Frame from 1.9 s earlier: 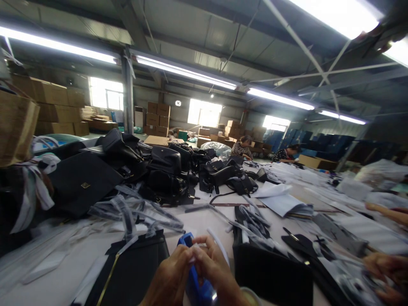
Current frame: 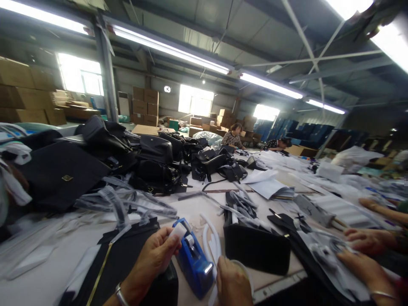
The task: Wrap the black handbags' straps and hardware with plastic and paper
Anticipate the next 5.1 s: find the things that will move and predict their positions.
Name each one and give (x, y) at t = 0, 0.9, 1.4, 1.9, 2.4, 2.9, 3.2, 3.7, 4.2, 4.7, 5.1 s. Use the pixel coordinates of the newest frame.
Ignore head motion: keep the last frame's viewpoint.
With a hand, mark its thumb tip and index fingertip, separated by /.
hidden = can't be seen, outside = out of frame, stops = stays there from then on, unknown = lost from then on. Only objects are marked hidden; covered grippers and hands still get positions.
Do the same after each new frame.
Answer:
white paper strips: (177, 235) (174, 233) (162, 241) (167, 235) (171, 236) (158, 249) (157, 247) (159, 246) (161, 247) (174, 245) (174, 243)
left hand: (180, 235)/(180, 240) (177, 233)/(179, 241) (168, 227)/(173, 230) (170, 226)/(174, 228) (176, 234)/(175, 231) (153, 236)/(166, 233) (154, 237)/(168, 229) (163, 237)/(171, 232) (168, 238)/(169, 245) (182, 241)/(181, 244) (182, 242)/(179, 252)
right hand: (221, 273)/(217, 274) (182, 236)/(180, 225) (175, 229)/(172, 224) (174, 228)/(171, 222) (176, 220)/(177, 225) (165, 247)/(166, 243) (163, 242)/(164, 239) (165, 242)/(168, 245) (163, 275)/(164, 249) (175, 236)/(180, 241) (208, 249)/(211, 256)

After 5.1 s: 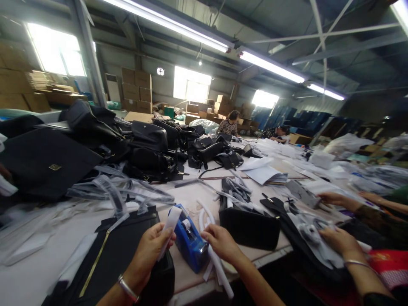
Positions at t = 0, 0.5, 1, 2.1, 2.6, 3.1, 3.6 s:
left hand: (177, 227)/(174, 235) (173, 226)/(172, 234) (172, 226)/(172, 235) (173, 225)/(171, 232) (172, 236)/(173, 232) (175, 223)/(174, 232) (168, 221)/(171, 230)
right hand: (203, 231)/(206, 237) (204, 242)/(204, 246) (209, 252)/(210, 260) (175, 229)/(169, 235) (179, 230)/(172, 225) (179, 231)/(173, 223) (176, 228)/(171, 217)

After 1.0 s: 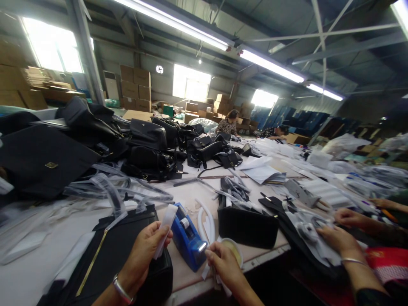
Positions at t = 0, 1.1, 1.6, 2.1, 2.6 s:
left hand: (171, 224)/(170, 234) (171, 223)/(170, 230) (171, 234)/(172, 230) (174, 221)/(173, 231) (167, 219)/(170, 228)
right hand: (208, 250)/(209, 258) (174, 227)/(168, 233) (177, 228)/(171, 223) (178, 229)/(172, 222) (174, 226)/(170, 215)

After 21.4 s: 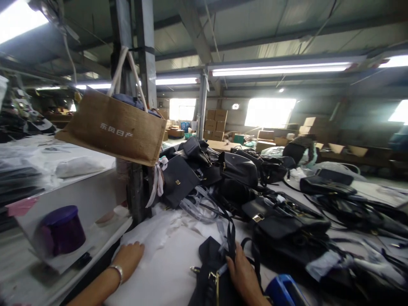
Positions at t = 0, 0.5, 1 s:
black backpack-style handbag: (215, 279) (216, 259) hidden
left hand: (138, 252)/(145, 251) (184, 217)/(179, 214) (180, 223)/(178, 218)

